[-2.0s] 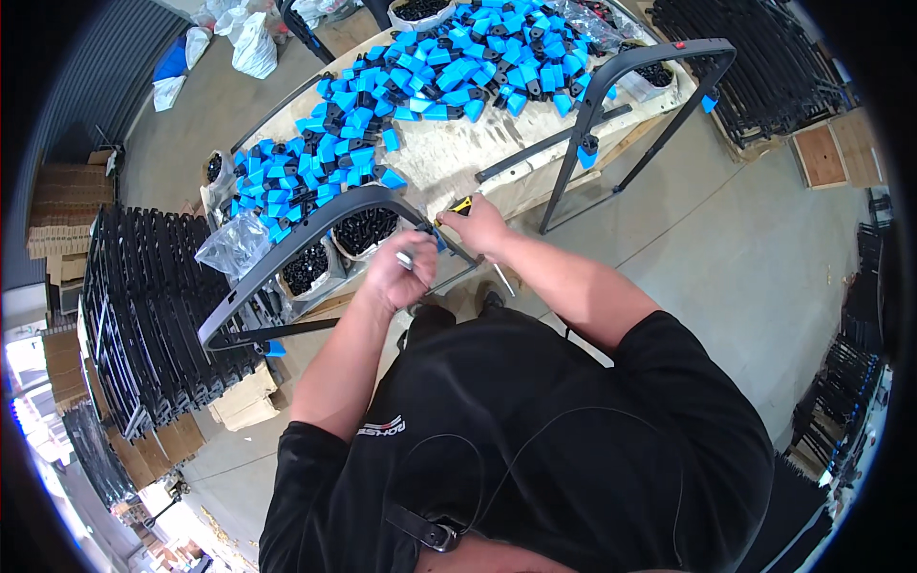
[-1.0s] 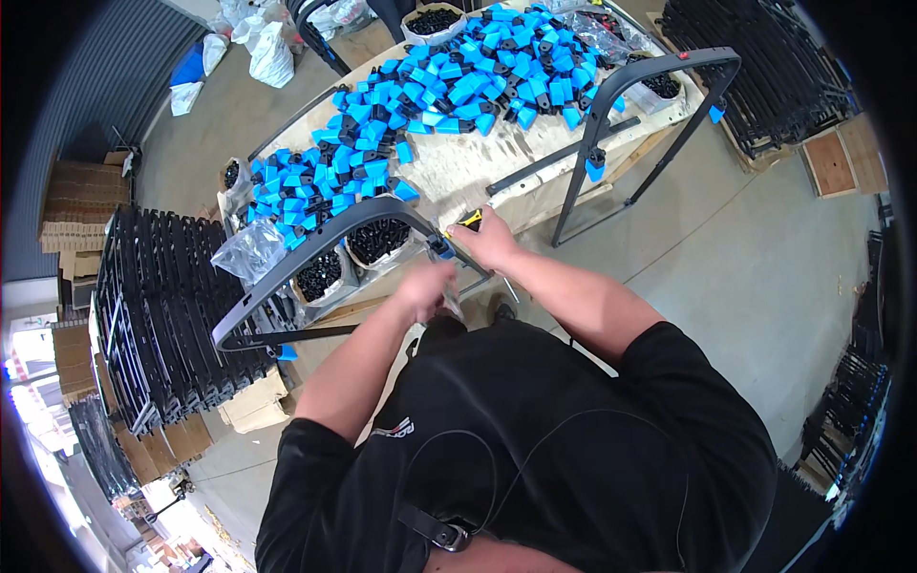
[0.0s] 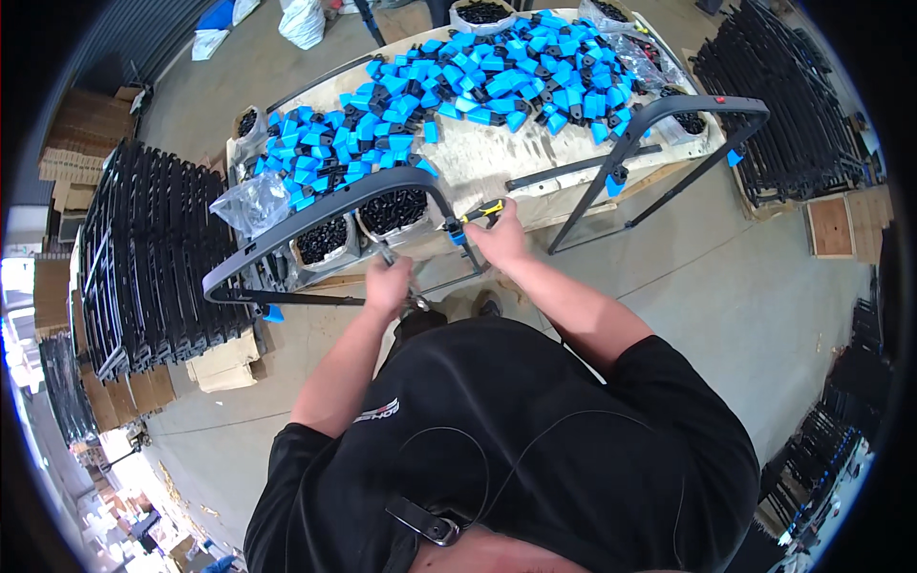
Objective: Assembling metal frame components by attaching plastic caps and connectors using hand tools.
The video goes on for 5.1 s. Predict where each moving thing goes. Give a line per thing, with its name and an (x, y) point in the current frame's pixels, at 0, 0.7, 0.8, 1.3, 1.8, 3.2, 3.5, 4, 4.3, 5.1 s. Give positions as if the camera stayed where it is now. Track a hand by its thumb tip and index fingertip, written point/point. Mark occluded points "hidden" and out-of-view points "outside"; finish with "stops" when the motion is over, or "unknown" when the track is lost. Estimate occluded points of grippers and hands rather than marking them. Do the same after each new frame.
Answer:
black metal frame with blue caps: (318, 212) (318, 212) (318, 212) (322, 215) (335, 214) (333, 226) (334, 228) (335, 222) (299, 229) (330, 212)
silver ratchet wrench: (400, 275) (316, 267) stops
yellow and black T-handle hex key: (489, 212) (382, 255) (350, 243) (324, 240) stops
left hand: (407, 260)/(402, 261) (331, 301)/(321, 292) (336, 321)/(333, 312) (290, 308)/(284, 305) (284, 297)/(283, 301) (286, 306)/(279, 303) (287, 308)/(277, 308) (292, 309)/(282, 301) (279, 308)/(283, 308) (294, 302)/(275, 294)
right hand: (469, 227)/(503, 202) (385, 265)/(390, 273) (350, 243)/(355, 258) (460, 258)/(483, 255) (463, 233)/(486, 230) (465, 251)/(481, 218) (463, 240)/(471, 212) (452, 210)/(482, 185) (350, 162)/(364, 146) (332, 262)/(331, 247)

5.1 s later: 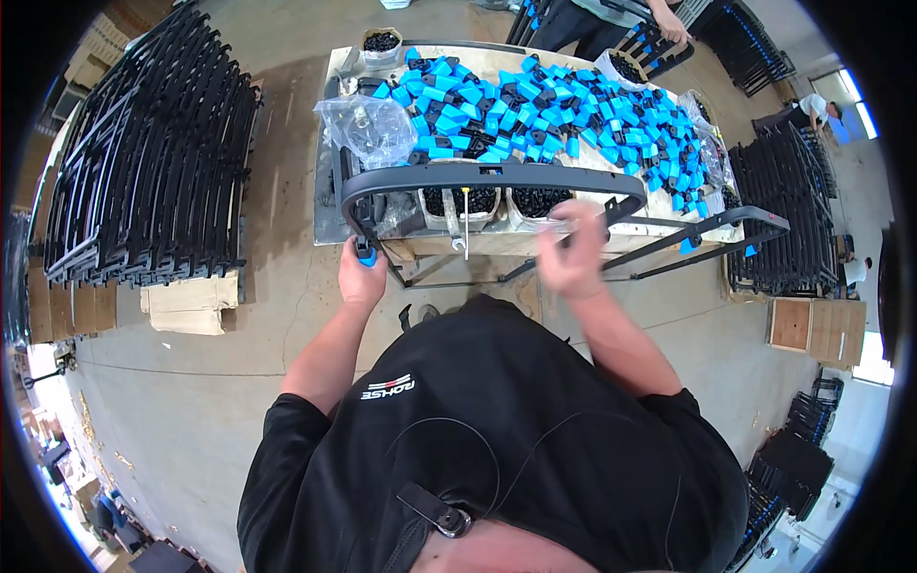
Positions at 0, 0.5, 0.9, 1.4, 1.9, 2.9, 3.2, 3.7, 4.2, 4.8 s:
silver ratchet wrench: (451, 221) (456, 224) (465, 257) (446, 297) (444, 314) (444, 330) (421, 300) (447, 308) (458, 324) (434, 311)
yellow and black T-handle hex key: (466, 202) (466, 202) (425, 234) (284, 271) (332, 255) stops
left hand: (382, 255)/(354, 238) (373, 265)/(346, 255) (407, 272)/(388, 245) (294, 273)/(286, 263) (346, 242)/(340, 242) (348, 237)/(343, 236) (349, 247)/(337, 232) (343, 241)/(334, 239) stops
right hand: (540, 228)/(551, 213) (445, 221)/(444, 235) (460, 270)/(475, 265) (446, 316)/(459, 310) (435, 321)/(447, 320) (440, 340)/(450, 339) (418, 310)/(425, 310) (441, 315)/(446, 314) (452, 332)/(457, 332) (431, 323)/(438, 320)

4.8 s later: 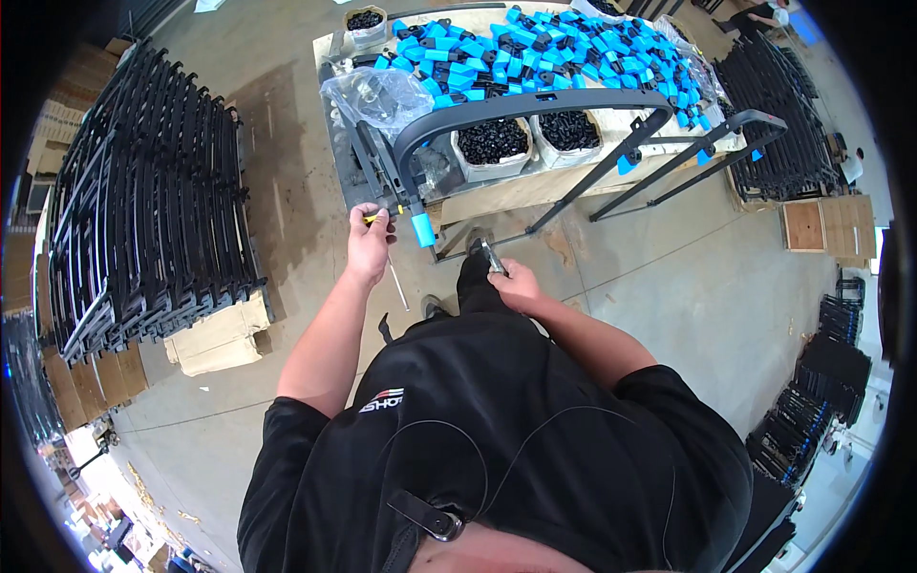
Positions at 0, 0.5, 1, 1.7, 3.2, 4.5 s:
silver ratchet wrench: (494, 261) (489, 257) (454, 227) (430, 223) (556, 251) (543, 150)
yellow and black T-handle hex key: (380, 219) (384, 218) (386, 222) (372, 228) (335, 246) (484, 140)
left hand: (384, 213)/(379, 210) (390, 216)/(385, 209) (387, 210)/(390, 210) (398, 242)/(397, 242) (348, 239)/(350, 246) (412, 237)/(381, 233)
right hand: (491, 275)/(494, 272) (487, 272)/(491, 269) (450, 240)/(456, 237) (426, 242)/(434, 228) (534, 247)/(534, 257) (544, 163)/(542, 139)

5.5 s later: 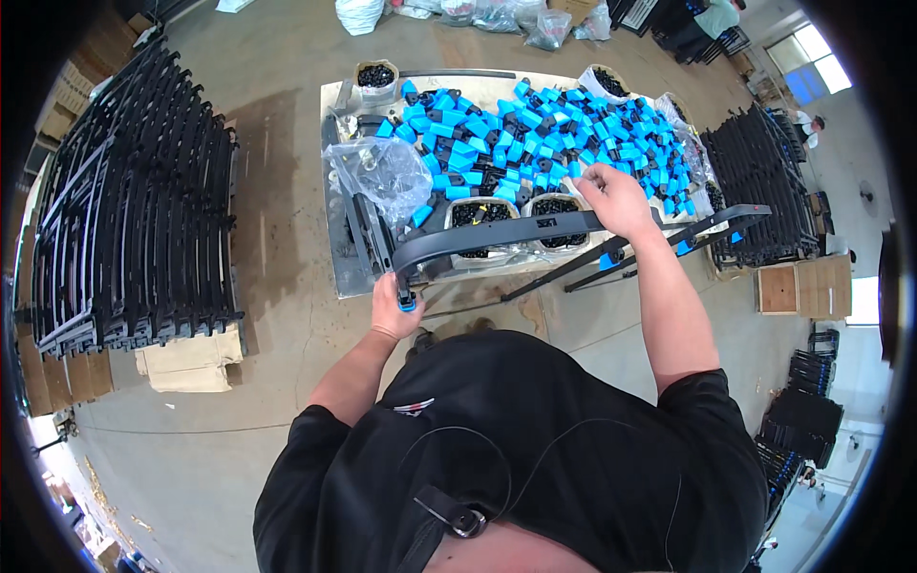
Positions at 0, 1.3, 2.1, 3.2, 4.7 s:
black metal frame with blue caps: (519, 229) (525, 246) (522, 239) (528, 228) (552, 223)
small red and black plastic clip: hidden hidden hidden (383, 178) (522, 225)
left hand: (418, 299)/(404, 274) (385, 213)/(394, 210) (378, 204)/(382, 199) (385, 170)/(380, 178) (515, 233)/(511, 216)

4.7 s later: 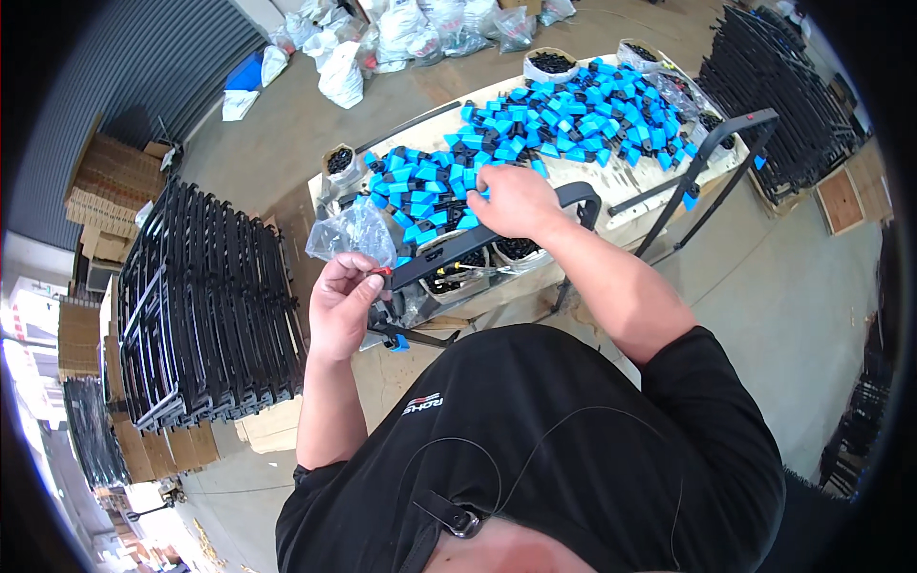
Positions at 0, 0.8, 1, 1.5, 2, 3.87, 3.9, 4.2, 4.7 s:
black metal frame with blue caps: (456, 248) (463, 242) (465, 240) (464, 241) (460, 246) (770, 159) (774, 161) (763, 149) (700, 161)
small red and black plastic clip: (383, 272) (428, 250) (433, 249) (435, 251) (438, 255) (771, 157) (775, 159) (764, 146) hidden
left hand: (377, 281)/(370, 269) (427, 263)/(424, 248) (431, 264)/(427, 248) (435, 275)/(429, 247) (396, 298)/(369, 273) (742, 184)/(732, 177) (743, 179)/(733, 173) (728, 170)/(723, 147) (535, 367)/(532, 376)

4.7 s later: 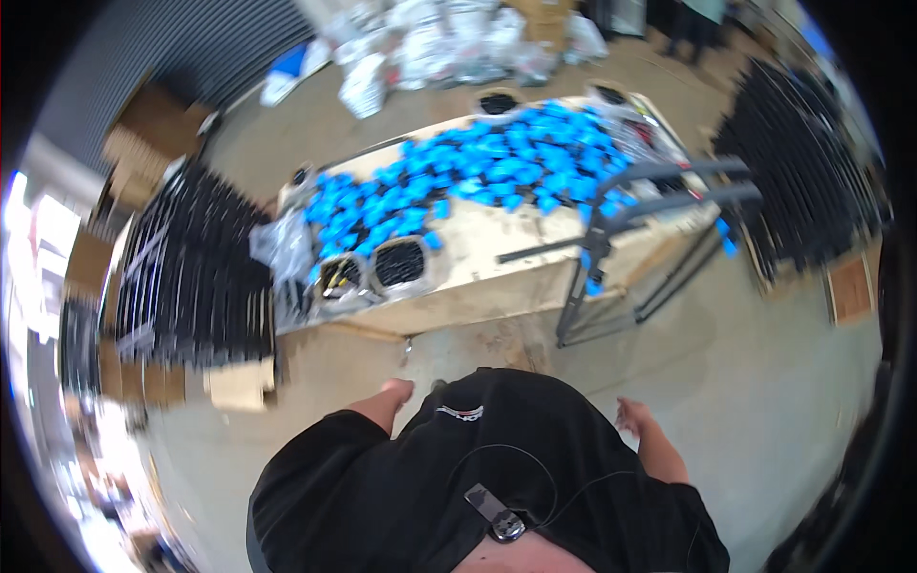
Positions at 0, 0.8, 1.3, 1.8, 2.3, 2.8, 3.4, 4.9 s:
bare black metal frame: hidden hidden hidden (129, 316) (129, 316) (125, 300) (131, 310) (52, 318)
left hand: (409, 387)/(408, 395) (356, 461)/(362, 471) (345, 457)/(348, 460) (279, 442)/(282, 444) (162, 328)/(165, 329) (148, 359)/(156, 359) (153, 363)/(157, 372) (146, 415)/(146, 407)
right hand: (614, 398)/(613, 411) (435, 352)/(446, 349) (391, 356)/(402, 355) (309, 356)/(318, 356) (260, 333)/(267, 335) (218, 288)/(220, 287) (151, 278)/(156, 277) (129, 366)/(133, 374)

